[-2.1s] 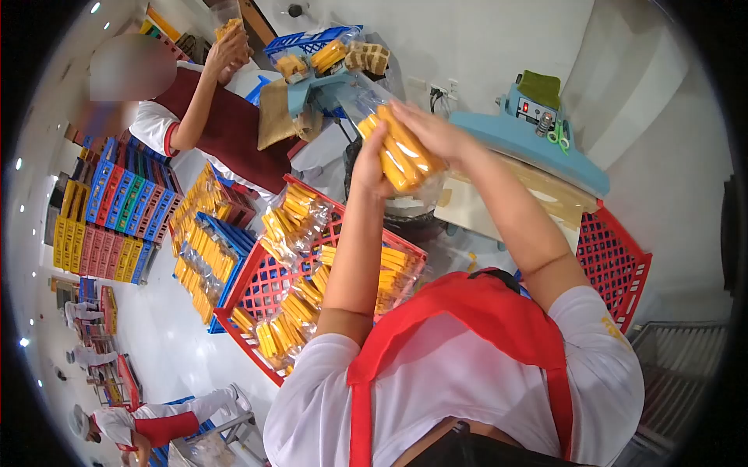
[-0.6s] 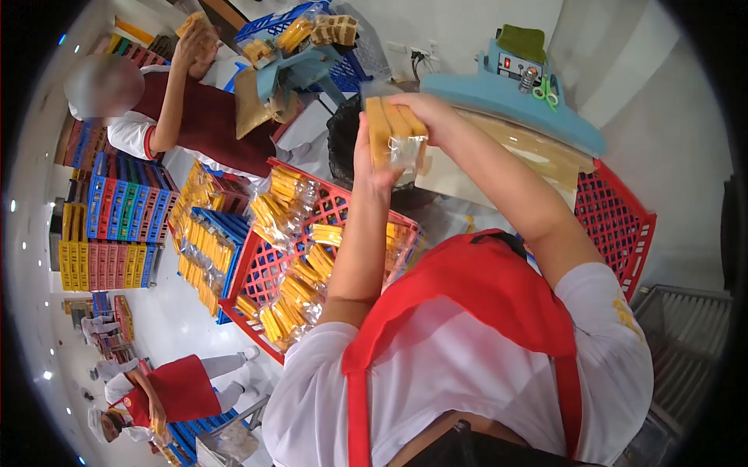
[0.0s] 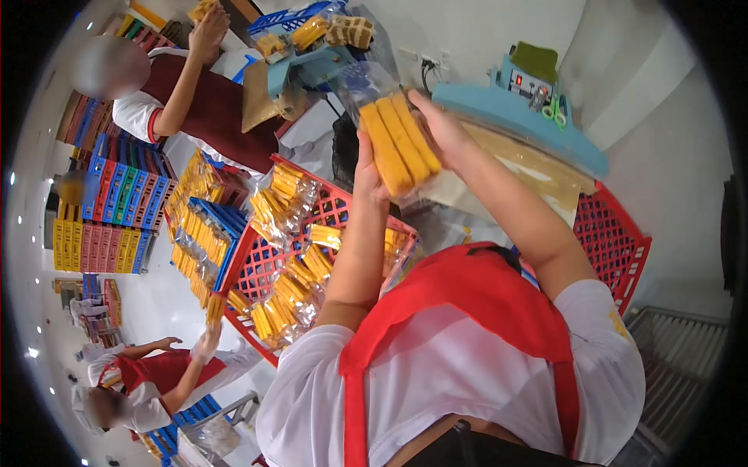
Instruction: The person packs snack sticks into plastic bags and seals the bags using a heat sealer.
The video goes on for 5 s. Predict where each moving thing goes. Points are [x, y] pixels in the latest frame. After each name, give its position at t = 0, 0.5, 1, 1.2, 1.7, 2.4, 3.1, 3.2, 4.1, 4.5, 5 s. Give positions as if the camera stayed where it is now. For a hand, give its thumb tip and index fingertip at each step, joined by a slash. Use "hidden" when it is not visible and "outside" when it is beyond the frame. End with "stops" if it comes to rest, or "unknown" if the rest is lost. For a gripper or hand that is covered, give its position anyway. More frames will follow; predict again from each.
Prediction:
clear bag of yellow snack sticks: [397, 142] [415, 144] [473, 158] [475, 174] [483, 190] [492, 179] [487, 188] [484, 197] [425, 132] [447, 122] [445, 140]
left hand: [365, 129]/[393, 114] [415, 130]/[401, 97] [471, 166]/[457, 141] [470, 163]/[463, 147] [470, 166]/[471, 162] [480, 146]/[484, 149] [484, 156]/[493, 150] [489, 164]/[498, 156] [409, 121]/[420, 105] [434, 110]/[428, 91] [418, 124]/[439, 116]
right hand: [406, 97]/[391, 104] [448, 102]/[439, 89] [477, 163]/[479, 144] [488, 159]/[485, 151] [500, 160]/[496, 158] [504, 150]/[508, 147] [497, 162]/[492, 149] [491, 171]/[485, 167] [457, 84]/[431, 91] [468, 101]/[441, 103] [455, 95]/[451, 78]

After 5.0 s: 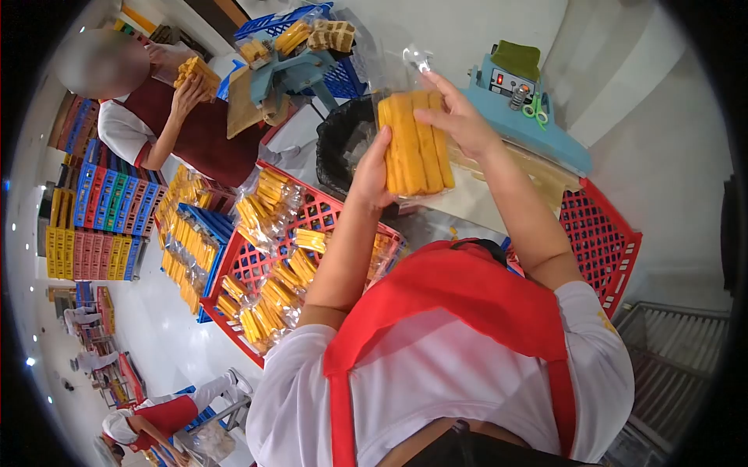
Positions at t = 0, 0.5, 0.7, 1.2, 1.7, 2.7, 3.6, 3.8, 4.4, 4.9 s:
clear bag of yellow snack sticks: [415, 144] [384, 165] [387, 157] [398, 129] [436, 121] [456, 188] [462, 197] [461, 198] [467, 186] [453, 170]
left hand: [387, 129]/[409, 120] [364, 152]/[385, 140] [363, 146]/[388, 135] [364, 119]/[352, 104] [422, 130]/[407, 98] [448, 173]/[453, 167] [459, 161]/[467, 148] [459, 163]/[466, 150] [466, 152]/[467, 151] [449, 138]/[446, 134]
right hand: [422, 98]/[420, 81] [373, 130]/[367, 143] [377, 120]/[371, 134] [429, 108]/[394, 109] [454, 107]/[451, 89] [475, 173]/[475, 169] [475, 159]/[477, 148] [470, 167]/[468, 166] [477, 152]/[474, 157] [465, 139]/[464, 142]

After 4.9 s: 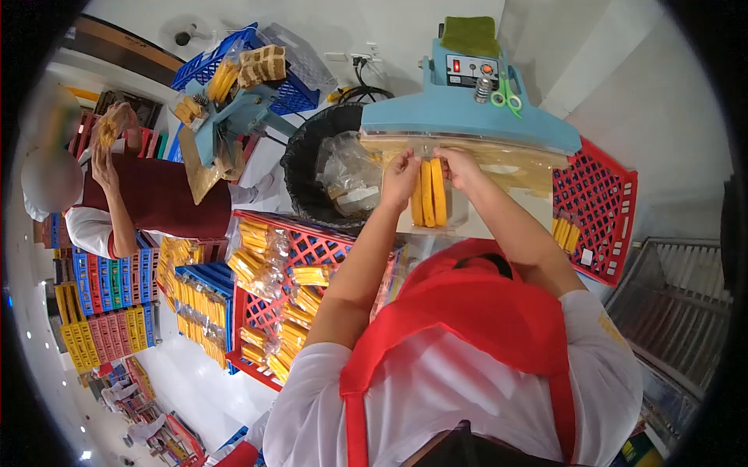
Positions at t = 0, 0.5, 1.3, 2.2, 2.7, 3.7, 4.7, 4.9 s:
clear bag of yellow snack sticks: [429, 191] [399, 173] [392, 178] stops
clear bag of yellow snack sticks: [368, 296] [368, 296] [368, 296] [348, 269] [312, 290] outside [259, 329] [228, 350]
left hand: [416, 157]/[412, 149] [385, 162]/[380, 160] [375, 179]/[364, 171] [388, 276]/[385, 265] [322, 262]/[318, 257] [247, 246]/[241, 172] [274, 199]/[289, 174] [246, 214]/[265, 177]
right hand: [434, 149]/[434, 153] [402, 165]/[410, 153] [429, 176]/[432, 167] [418, 273]/[418, 268] [397, 256]/[395, 246] [395, 188]/[349, 170] [252, 197]/[269, 196] [279, 166]/[271, 172]

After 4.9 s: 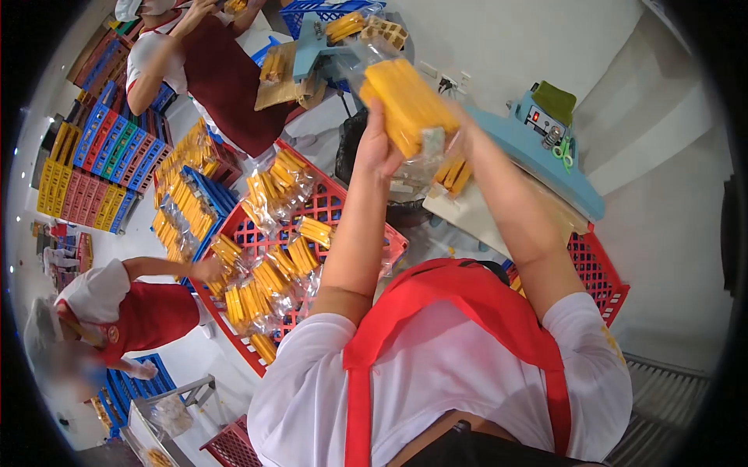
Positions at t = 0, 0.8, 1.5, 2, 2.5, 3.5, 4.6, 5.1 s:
clear bag of yellow snack sticks: [409, 107] [419, 136] [520, 187] [544, 233] [534, 236] [515, 222] [490, 178] [484, 184]
left hand: [371, 100]/[398, 88] [398, 117]/[418, 110] [500, 170]/[499, 152] [519, 203]/[520, 205] [524, 196]/[518, 188] [520, 194]/[516, 187] [475, 203]/[477, 178] [336, 250]/[336, 246]
right hand: [421, 85]/[402, 89] [413, 101]/[399, 114] [528, 171]/[534, 153] [543, 217]/[541, 213] [545, 206]/[549, 204] [531, 194]/[528, 198] [503, 167]/[503, 166] [525, 211]/[519, 215]

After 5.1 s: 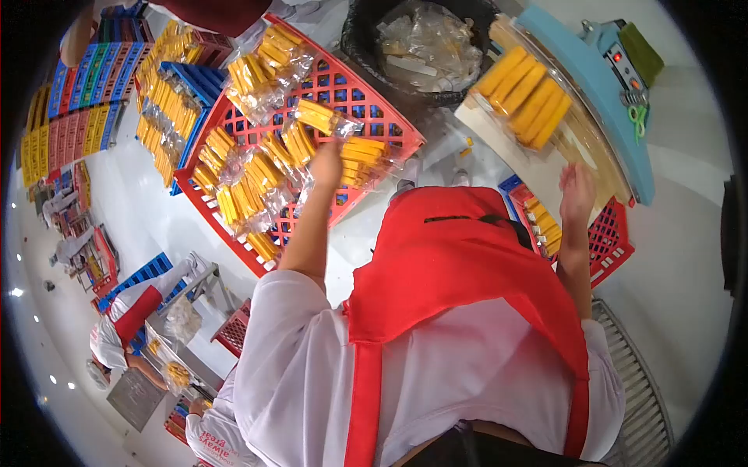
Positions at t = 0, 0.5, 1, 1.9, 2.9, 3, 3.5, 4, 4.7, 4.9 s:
clear bag of yellow snack sticks: [363, 151] [354, 150] [380, 126] [500, 50] [511, 37] [540, 44] [466, 2] outside [460, 8] [481, 28]
left hand: [336, 150]/[337, 143] [392, 161]/[391, 152] [254, 89]/[269, 107] [465, 37]/outside [493, 26]/outside [486, 13]/outside outside outside outside [448, 20]/[483, 24]
right hand: [578, 166]/[569, 165] [501, 189]/[497, 186] [457, 107]/[423, 110] [573, 105]/[524, 46] [583, 120]/[559, 50] [586, 30]/outside outside outside outside outside

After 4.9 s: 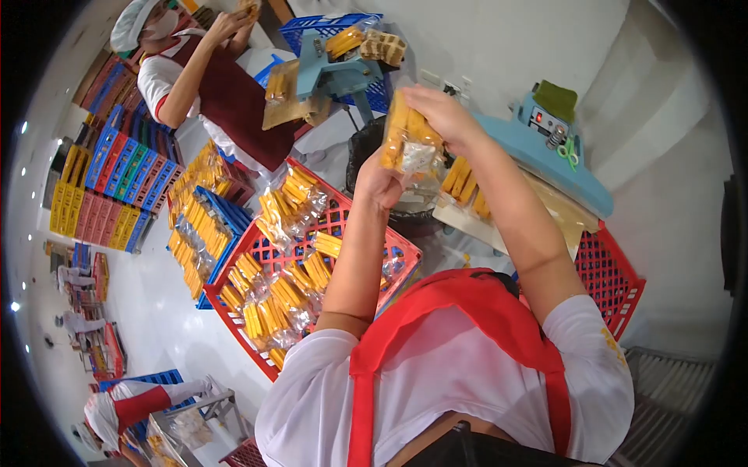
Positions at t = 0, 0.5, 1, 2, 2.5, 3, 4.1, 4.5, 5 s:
clear bag of yellow snack sticks: [413, 137] [442, 159] [544, 189] [552, 242] [553, 239] [550, 245] [545, 251] [551, 249] [543, 217]
left hand: [396, 137]/[415, 135] [427, 161]/[429, 122] [540, 185]/[532, 161] [552, 225]/[553, 220] [552, 199]/[553, 199] [555, 207]/[559, 206] [554, 223]/[557, 217] [555, 222]/[554, 221] [546, 186]/[541, 187]
right hand: [409, 98]/[402, 91] [469, 134]/[458, 115] [551, 194]/[561, 176] [570, 231]/[572, 228] [571, 213]/[572, 210] [571, 217]/[576, 209] [568, 229]/[561, 227] [571, 227]/[566, 227] [567, 197]/[562, 197]

